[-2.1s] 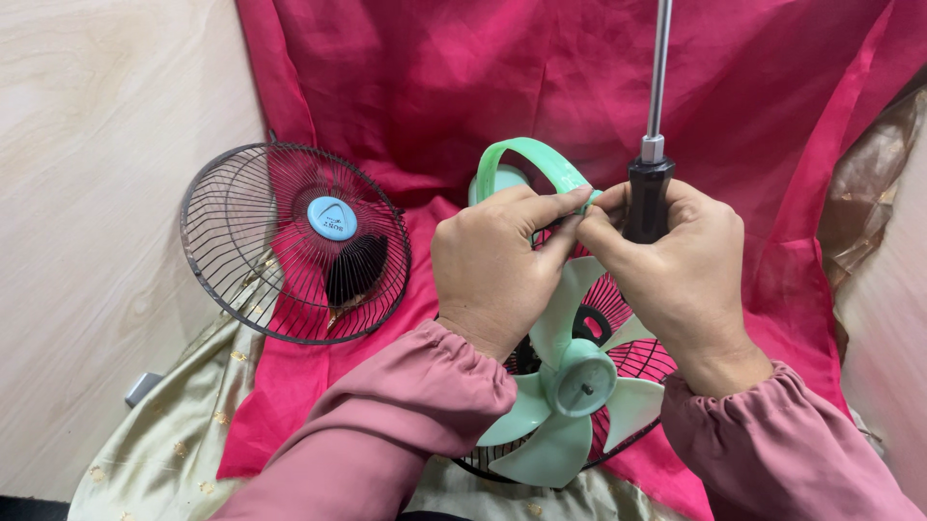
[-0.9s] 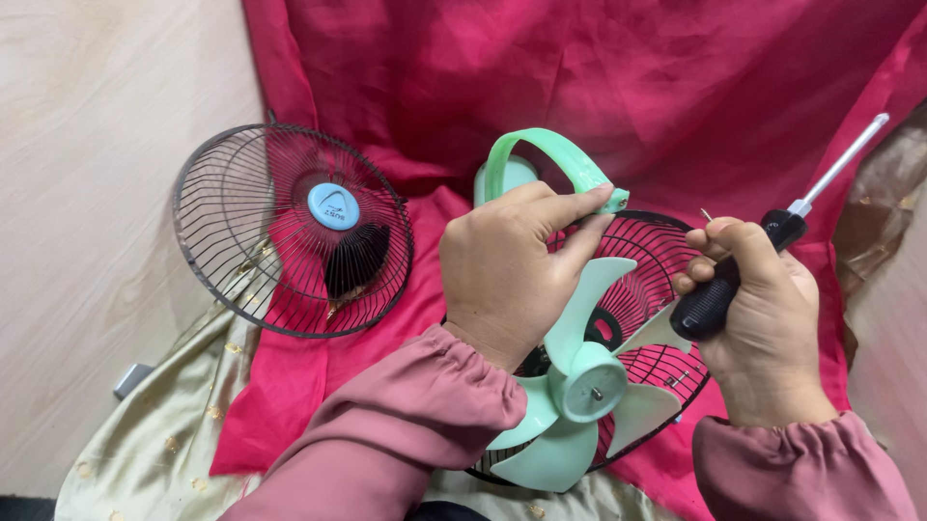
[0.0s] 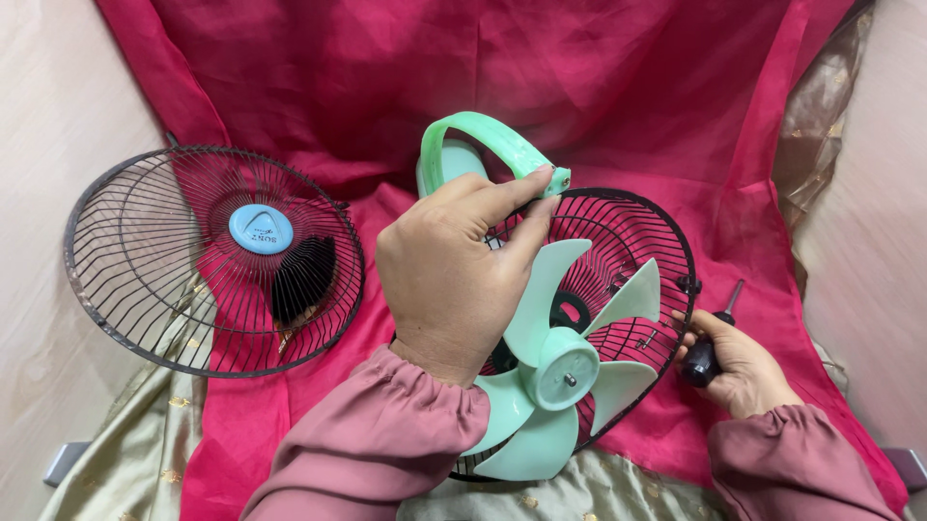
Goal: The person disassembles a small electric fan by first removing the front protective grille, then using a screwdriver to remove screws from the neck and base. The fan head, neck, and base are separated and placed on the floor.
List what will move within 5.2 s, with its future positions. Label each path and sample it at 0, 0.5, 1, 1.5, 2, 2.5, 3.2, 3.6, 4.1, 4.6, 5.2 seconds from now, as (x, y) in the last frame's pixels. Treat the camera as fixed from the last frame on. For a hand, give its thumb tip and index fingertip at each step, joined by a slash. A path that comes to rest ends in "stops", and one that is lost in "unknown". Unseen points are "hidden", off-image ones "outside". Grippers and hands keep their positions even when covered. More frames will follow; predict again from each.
black-handled screwdriver: (714, 337) (765, 190) (629, 137) (614, 123) (588, 128) (609, 153) (696, 261) (703, 273) (697, 275) (700, 269) (714, 248)
left hand: (550, 203)/(548, 171) (549, 206)/(543, 173) (556, 202)/(547, 167) (558, 203)/(549, 170) (555, 201)/(547, 166) (553, 205)/(540, 169) (548, 207)/(537, 178) (548, 206)/(541, 180) (551, 199)/(544, 173) (554, 199)/(548, 172) (621, 196)/(616, 238)
right hand: (687, 311)/(686, 319) (707, 207)/(705, 216) (575, 174)/(572, 178) (572, 185)/(572, 189) (572, 189)/(580, 185) (600, 194)/(588, 199) (740, 312)/(729, 266) (750, 323)/(729, 277) (739, 327)/(727, 285) (740, 332)/(732, 272) (764, 306)/(736, 257)

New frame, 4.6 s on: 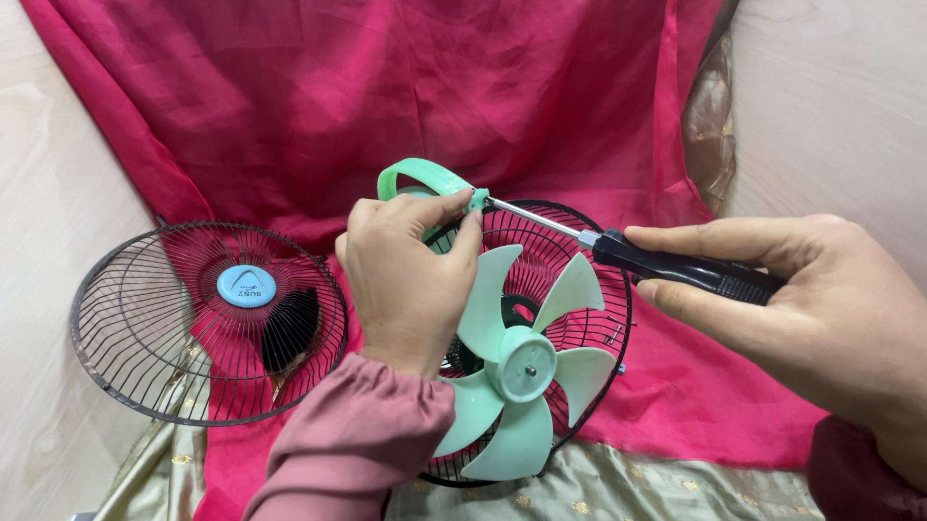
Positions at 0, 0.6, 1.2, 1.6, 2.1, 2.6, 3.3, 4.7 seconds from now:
black-handled screwdriver: (620, 252) (615, 230) (620, 240) (624, 243) (622, 243) (625, 244) (626, 236) (601, 292)
left hand: (482, 211)/(473, 189) (537, 201)/(546, 238) (530, 190)/(536, 225) (528, 193)/(543, 222) (518, 200)/(539, 207) (518, 189)/(540, 208) (509, 187)/(518, 204) (491, 200)/(509, 202)
right hand: (660, 299)/(647, 250) (657, 269)/(623, 231) (663, 288)/(641, 247) (660, 290)/(671, 214) (729, 238)/(716, 225) (732, 235)/(712, 225) (711, 269)/(724, 223) (698, 265)/(662, 265)

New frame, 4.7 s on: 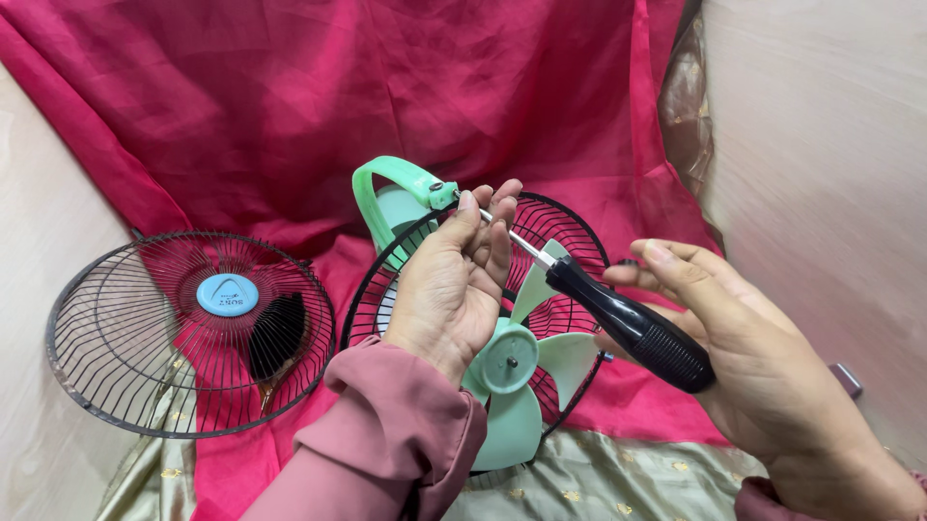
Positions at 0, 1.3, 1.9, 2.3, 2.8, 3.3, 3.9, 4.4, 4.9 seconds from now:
black-handled screwdriver: (577, 284) (592, 258) (575, 247) (457, 289) (434, 312) (430, 304) (430, 302) (429, 302) (434, 308)
small green plastic clamp piece: (446, 195) (446, 195) (446, 195) (446, 195) (446, 195) (443, 194) (448, 189) (446, 192) (462, 207)
left hand: (462, 198)/(481, 199) (471, 203)/(486, 195) (489, 195)/(524, 214) (409, 210)/(446, 229) (399, 210)/(419, 211) (429, 200)/(433, 213) (438, 191)/(436, 212) (434, 197)/(434, 216) (450, 220)/(410, 212)
right hand: (668, 252)/(636, 254) (709, 228)/(640, 250) (657, 269)/(614, 271) (519, 240)/(515, 232) (450, 192)/(451, 188) (455, 197)/(455, 189) (446, 198)/(464, 189) (454, 211)/(462, 188) (475, 221)/(481, 203)

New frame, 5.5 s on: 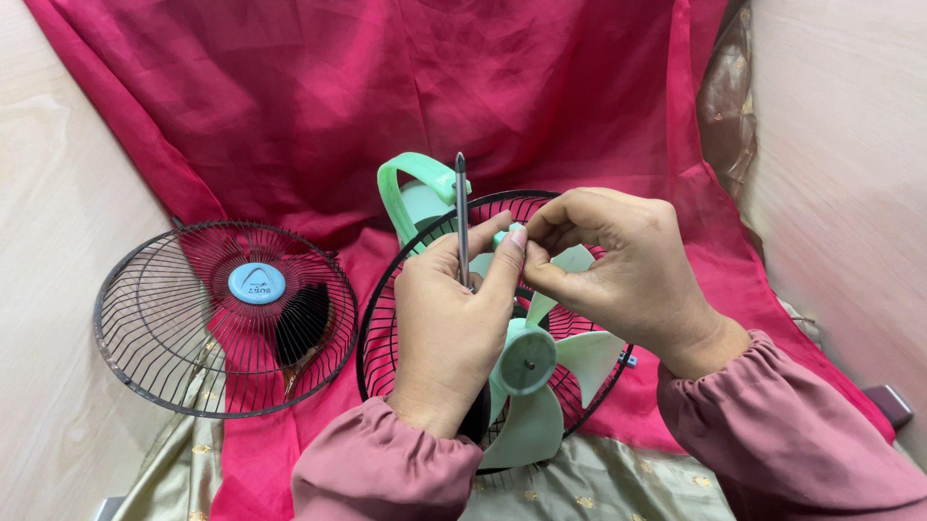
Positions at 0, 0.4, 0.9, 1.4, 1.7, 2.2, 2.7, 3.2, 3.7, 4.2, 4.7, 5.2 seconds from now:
black-handled screwdriver: (465, 282) (458, 276) (456, 277) (452, 276) (446, 276) (452, 280) (458, 307) (462, 310) (460, 307) (456, 301) (459, 298) (487, 302)
small green plastic clamp piece: (510, 233) (509, 231) (509, 235) (507, 242) (497, 240) (504, 242) (527, 237) (529, 243) (525, 237) (521, 229) (525, 228) (571, 281)
left hand: (516, 235)/(508, 221) (513, 235)/(506, 224) (509, 241)/(508, 236) (508, 245)/(507, 244) (502, 239)/(496, 235) (511, 244)/(504, 241) (520, 243)/(522, 240) (528, 255)/(531, 245) (525, 246)/(527, 238) (522, 242)/(521, 232) (527, 246)/(526, 224) (558, 298)/(539, 265)
right hand: (520, 255)/(533, 232) (524, 242)/(531, 225) (518, 246)/(526, 231) (517, 262)/(528, 243) (512, 258)/(519, 237) (523, 248)/(522, 247) (543, 247)/(542, 246) (540, 260)/(544, 250) (561, 254)/(562, 239) (686, 264)/(687, 260) (641, 261)/(641, 256) (570, 283)/(551, 262)

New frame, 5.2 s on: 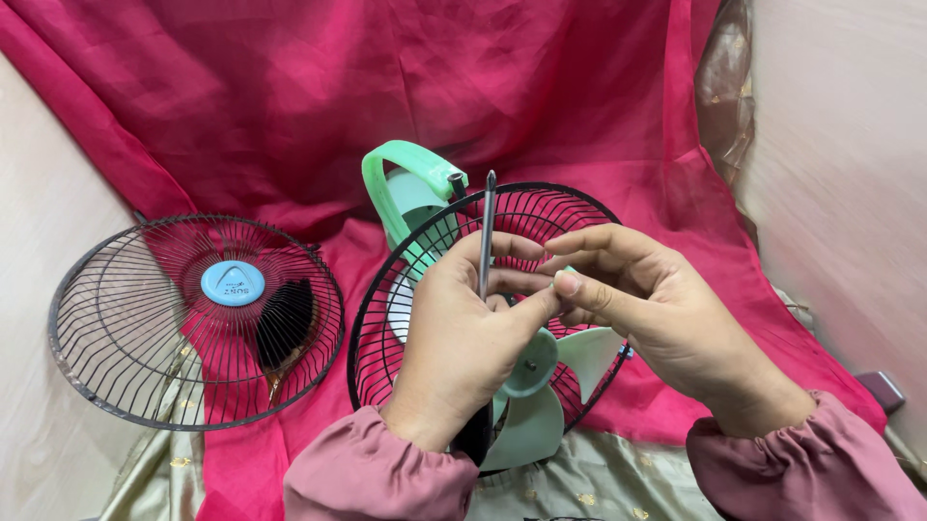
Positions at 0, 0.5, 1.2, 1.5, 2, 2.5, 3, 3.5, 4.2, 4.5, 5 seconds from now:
black-handled screwdriver: (482, 297) (438, 298) (489, 293) (579, 250) (732, 273) (683, 293) (683, 289) (675, 274) (684, 266) stops
fan head with green blades and black rear grille: (507, 331) (507, 331) (507, 331) (507, 331) (509, 329) (513, 330) (515, 329) (510, 322) (521, 315) (521, 313) (524, 320)
small green plastic clamp piece: (568, 272) (705, 232) (641, 314) (641, 314) (641, 314) hidden hidden hidden hidden hidden hidden
left hand: (557, 291)/(535, 256) (491, 219)/(511, 243) (467, 183)/(523, 243) (528, 250)/(534, 243) (397, 294)/(387, 291) (377, 297)/(427, 315) (369, 301)/(422, 318) (379, 288)/(424, 306) (447, 225)/(441, 192) (448, 225)/(443, 204) (479, 197)/(444, 215)
right hand: (569, 275)/(547, 253) (726, 216)/(723, 216) (537, 446)/(515, 405) (579, 376)/(580, 349) (665, 310)/(680, 307) (635, 324)/(637, 316) (637, 313)/(640, 311) (623, 290)/(628, 292) (622, 281)/(638, 283) stops

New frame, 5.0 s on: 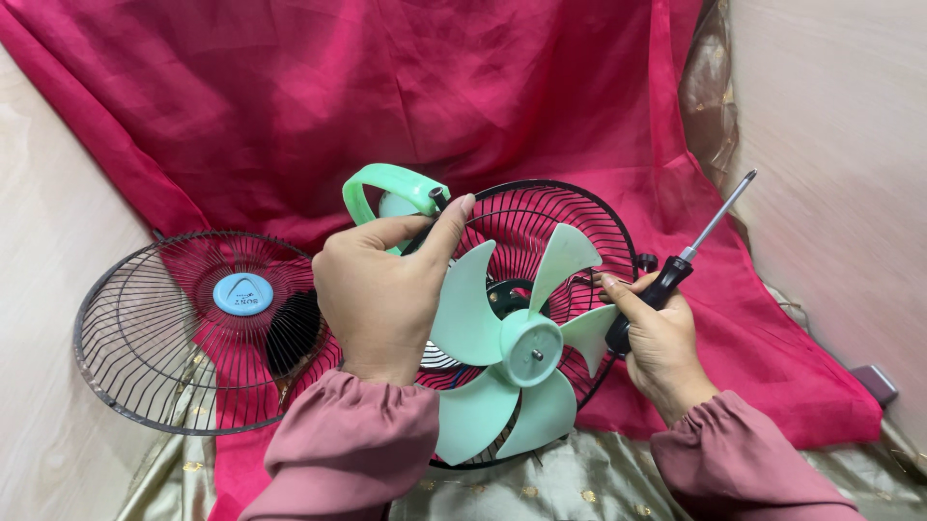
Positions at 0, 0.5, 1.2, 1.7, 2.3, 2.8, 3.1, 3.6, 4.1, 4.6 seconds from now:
black-handled screwdriver: (676, 269) (676, 272) (676, 273) (676, 274) (677, 276) (649, 284) (641, 285) (643, 285) (635, 293) (625, 295)
fan head with green blades and black rear grille: (517, 326) (514, 331) (516, 333) (513, 332) (512, 331) (515, 335) (509, 338) (511, 343) (505, 356) (498, 366)
left hand: (461, 206)/(430, 224) (464, 208)/(422, 236) (472, 213)/(422, 245) (451, 200)/(419, 190) (445, 218)/(421, 189) (438, 207)/(430, 178) (430, 207)/(445, 183) (449, 209)/(445, 195) (422, 221)/(443, 192) (374, 183)/(398, 155)
right hand: (612, 284)/(629, 288) (614, 285)/(630, 289) (612, 285)/(629, 289) (612, 288)/(630, 289) (624, 286)/(628, 270) (608, 316)/(596, 292) (596, 306)/(585, 279) (599, 304)/(586, 278) (592, 311)/(586, 293) (587, 320)/(581, 302)

